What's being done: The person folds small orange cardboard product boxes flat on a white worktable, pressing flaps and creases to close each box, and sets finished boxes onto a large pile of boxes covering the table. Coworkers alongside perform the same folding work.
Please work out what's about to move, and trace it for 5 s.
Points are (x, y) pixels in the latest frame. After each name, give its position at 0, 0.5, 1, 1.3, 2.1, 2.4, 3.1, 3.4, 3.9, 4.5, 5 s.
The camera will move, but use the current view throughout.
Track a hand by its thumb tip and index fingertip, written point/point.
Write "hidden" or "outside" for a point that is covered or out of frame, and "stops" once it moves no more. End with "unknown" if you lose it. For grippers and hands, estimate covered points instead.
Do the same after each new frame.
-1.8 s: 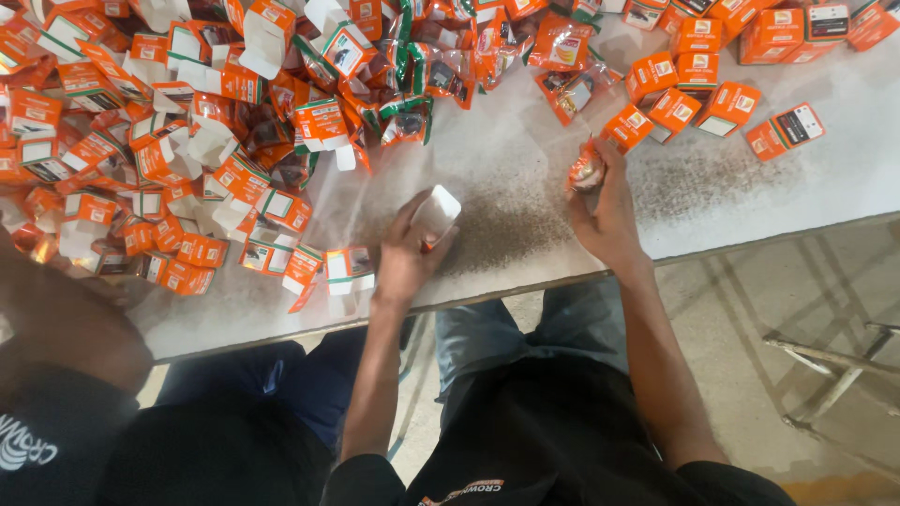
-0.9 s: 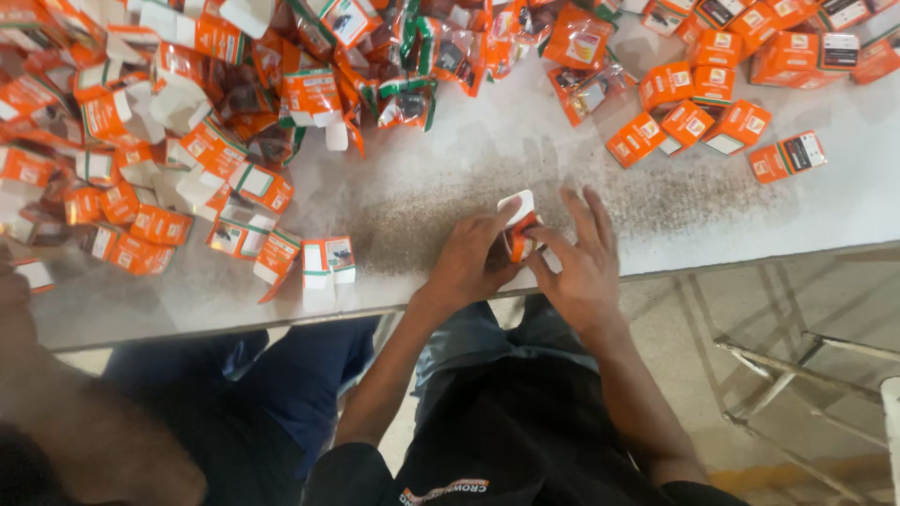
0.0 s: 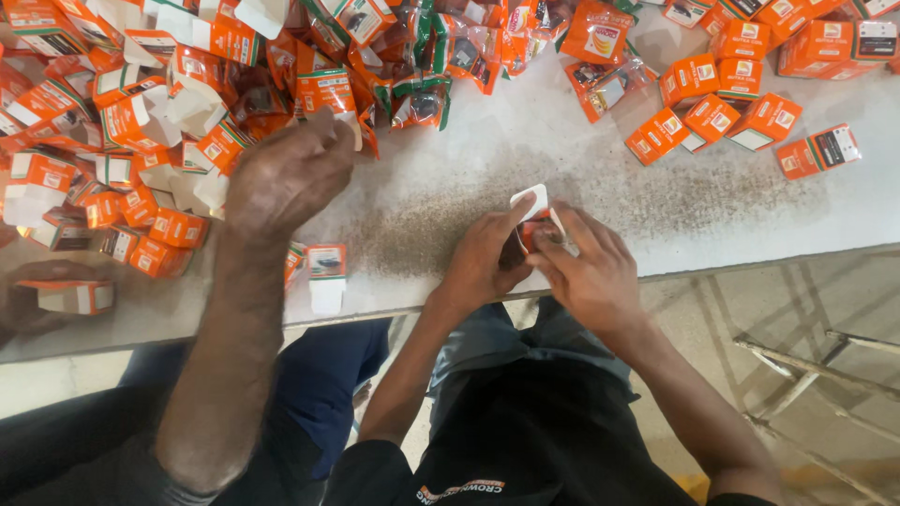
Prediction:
small orange cardboard box: (533, 225) (532, 228) (535, 223) (540, 237) (532, 238) (536, 242) (643, 169) stops
small orange cardboard box: (326, 266) (326, 266) (326, 266) (326, 266) (326, 266) (326, 266) (326, 266) (341, 248) (374, 248) (450, 242) (451, 233)
orange and green plastic packet: (419, 105) (419, 105) (419, 105) (419, 105) (419, 105) (419, 105) (419, 105) (419, 105) (508, 170) (505, 219) (480, 242)
small orange cardboard box: (292, 261) (292, 261) (292, 261) (292, 261) (292, 261) (292, 261) (292, 261) (312, 224) (327, 226) (294, 244) (294, 244)
left hand: (533, 265)/(530, 199) (529, 256)/(507, 212) (524, 258)/(532, 223) (525, 270)/(535, 245) (529, 264)/(528, 247) (536, 277)/(523, 264) (367, 281)/(302, 264) (386, 266)/(361, 236) (441, 247)/(394, 217) (487, 264)/(459, 201) (497, 270)/(482, 198)
right hand: (530, 258)/(539, 231) (528, 269)/(543, 220) (531, 258)/(538, 227) (542, 262)/(544, 246) (547, 253)/(542, 240) (554, 257)/(545, 249) (535, 232)/(543, 202) (441, 165)/(424, 117) (528, 185)/(524, 159) (505, 227)/(522, 199) (513, 277)/(496, 236)

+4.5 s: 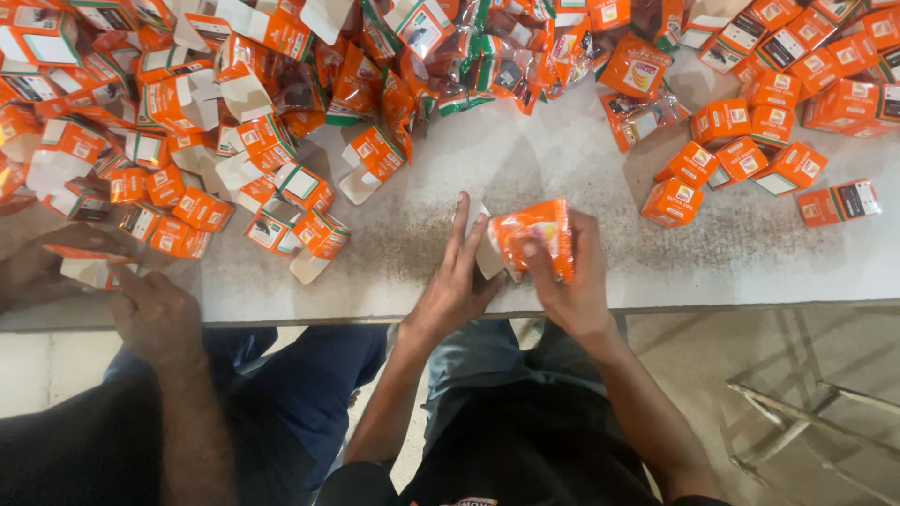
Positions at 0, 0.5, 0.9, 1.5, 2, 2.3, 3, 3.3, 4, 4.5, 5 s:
small orange cardboard box: (491, 253) (506, 248) (511, 240) (513, 248) (512, 239) (512, 252) (501, 256) (496, 258) (585, 205) (646, 162) (646, 162)
orange and green plastic packet: (536, 238) (507, 257) (507, 243) (508, 252) hidden hidden hidden hidden hidden hidden hidden
small orange cardboard box: (321, 239) (321, 239) (321, 239) (321, 239) (321, 239) (321, 239) (321, 239) (321, 239) (321, 239) (339, 215) (514, 238)
orange and green plastic packet: (398, 107) (398, 107) (398, 107) (398, 107) (398, 107) (398, 107) (398, 107) (398, 107) (398, 107) (398, 108) (609, 244)
left hand: (502, 280)/(483, 216) (511, 288)/(507, 215) (512, 273)/(482, 213) (504, 278)/(495, 242) (499, 275)/(502, 234) (498, 273)/(494, 254) (495, 279)/(498, 260) (489, 288)/(495, 265) (388, 259)/(361, 242) (346, 228)/(334, 239) (506, 271)/(504, 241)
right hand: (528, 246)/(547, 220) (530, 296)/(517, 254) (512, 249)/(524, 231) (505, 284)/(519, 235) (525, 273)/(510, 239) (525, 269)/(531, 265) (510, 266)/(511, 256) (504, 276)/(507, 267) (574, 243)/(579, 221) (398, 127)/(421, 116) (618, 247)/(628, 214)

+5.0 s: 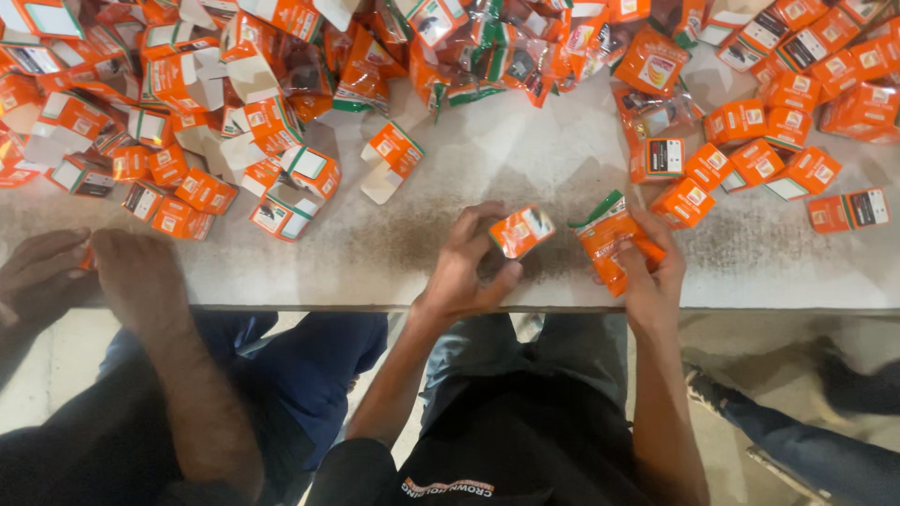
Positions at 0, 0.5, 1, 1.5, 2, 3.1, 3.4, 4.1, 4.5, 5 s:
small orange cardboard box: (520, 232) (538, 240) (539, 262) (553, 252) (547, 251) (532, 249) (530, 247) (532, 264) (532, 261) (590, 228)
orange and green plastic packet: (616, 242) (599, 243) (569, 275) (550, 260) (537, 268) (531, 253) hidden hidden hidden hidden
left hand: (510, 264)/(509, 234) (558, 269)/(543, 242) (538, 292)/(545, 222) (551, 295)/(556, 222) (550, 292)/(546, 221) (527, 281)/(524, 247) (516, 284)/(524, 248) (520, 294)/(525, 274) (524, 292)/(520, 278) (467, 239)/(451, 206)
right hand: (624, 244)/(636, 211) (586, 273)/(605, 221) (568, 298)/(578, 271) (544, 282)/(552, 250) (549, 272)/(542, 244) (529, 296)/(553, 235) (540, 288)/(532, 250) (538, 287)/(534, 262) (539, 283)/(535, 268) (573, 254)/(579, 233)

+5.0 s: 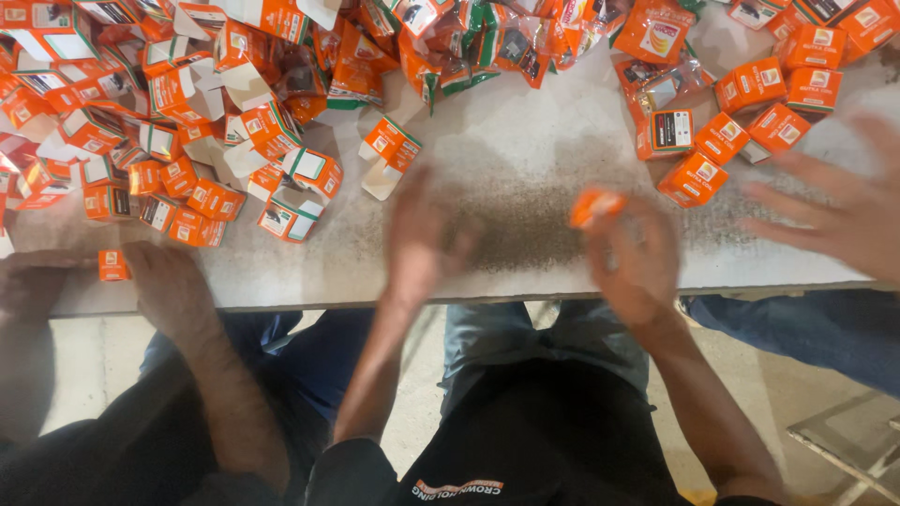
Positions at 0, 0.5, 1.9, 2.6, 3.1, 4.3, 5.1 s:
small orange cardboard box: (390, 149) (447, 188) (535, 248) (539, 255) (534, 243) (521, 235) (524, 235)
orange and green plastic packet: (464, 51) (460, 54) (579, 232) (557, 253) (545, 241) (521, 236) hidden
left hand: (473, 228)/(453, 196) (454, 201)/(440, 157) (526, 277)/(526, 223) (545, 285)/(540, 233) (534, 267)/(518, 221) (509, 258)/(502, 221) (512, 247)/(511, 227)
right hand: (582, 237)/(587, 215) (476, 92)/(468, 58) (602, 232)/(607, 218) (567, 274)/(557, 252) (525, 273)/(534, 235) (527, 260)/(540, 225) (533, 262)/(527, 242)

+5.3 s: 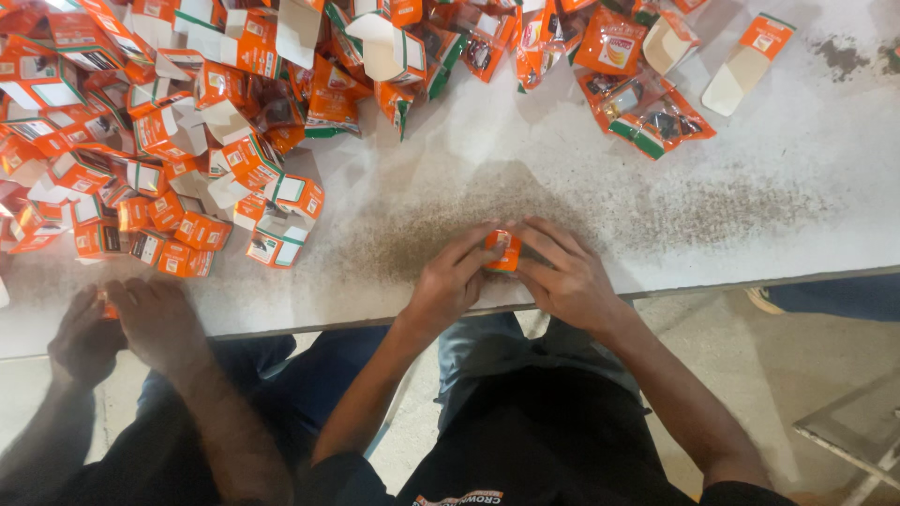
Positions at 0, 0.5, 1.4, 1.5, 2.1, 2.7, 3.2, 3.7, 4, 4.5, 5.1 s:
small orange cardboard box: (502, 250) (505, 250) (666, 192) (714, 155) (736, 143) stops
orange and green plastic packet: (658, 119) (658, 119) (658, 119) (658, 119) (617, 214) (580, 246) (576, 251) (549, 254) (543, 250) (546, 247) (538, 244)
small orange cardboard box: (671, 41) (671, 41) (671, 41) (671, 41) (691, 36) (532, 242) (542, 235) (542, 243) (549, 245) (555, 245) (540, 247)
left hand: (484, 268)/(498, 250) (498, 273)/(499, 258) (524, 259)/(537, 243) (535, 262)/(547, 245) (656, 25)/(667, 3) (497, 261)/(504, 229) (554, 263)/(551, 211) (550, 276)/(541, 205) (551, 272)/(545, 207) (552, 269)/(540, 205) (533, 264)/(525, 230)
right hand: (518, 273)/(517, 265) (510, 272)/(506, 252) (647, 231)/(664, 199) (653, 198)/(677, 155) (610, 237)/(603, 203) (594, 258)/(605, 222) (589, 267)/(604, 240) (571, 285)/(553, 236) (556, 263)/(555, 239) (553, 264)/(542, 244) (546, 267)/(553, 231)

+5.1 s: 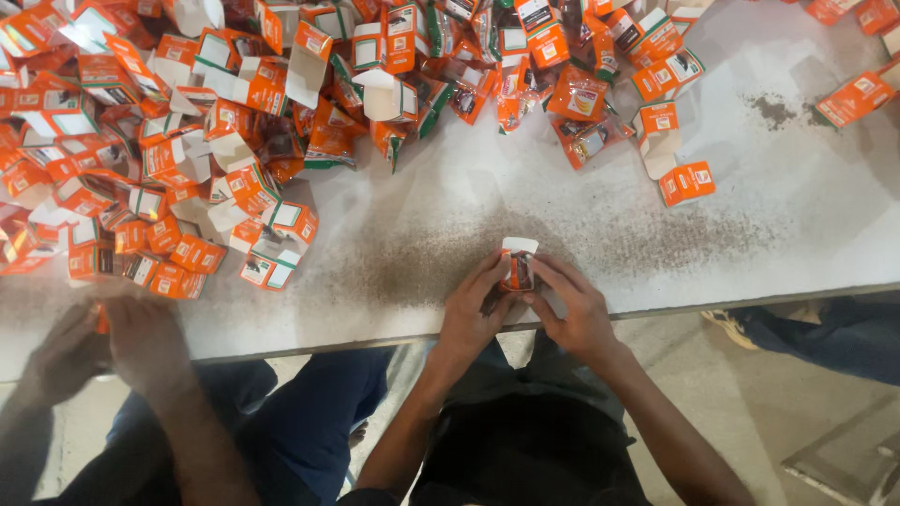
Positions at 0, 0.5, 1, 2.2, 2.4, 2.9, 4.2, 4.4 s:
small orange cardboard box: (517, 266) (516, 269) (519, 276) (513, 280) (513, 279) (517, 285) (642, 159) (642, 159)
bunch of orange boxes and packets: (425, 96) (425, 96) (425, 96) (425, 96) (425, 96) (425, 96) (404, 86) (414, 109)
left hand: (515, 295)/(507, 262) (514, 296)/(515, 270) (512, 291)/(515, 278) (506, 303)/(505, 292) (509, 304)/(507, 292) (515, 315)/(504, 308) (425, 139)/(370, 51) (427, 160)/(384, 79)
right hand: (526, 296)/(533, 262) (522, 294)/(523, 278) (527, 290)/(530, 280) (526, 294)/(519, 282) (524, 295)/(520, 284) (531, 309)/(521, 299) (410, 58)/outside (431, 92)/(428, 40)

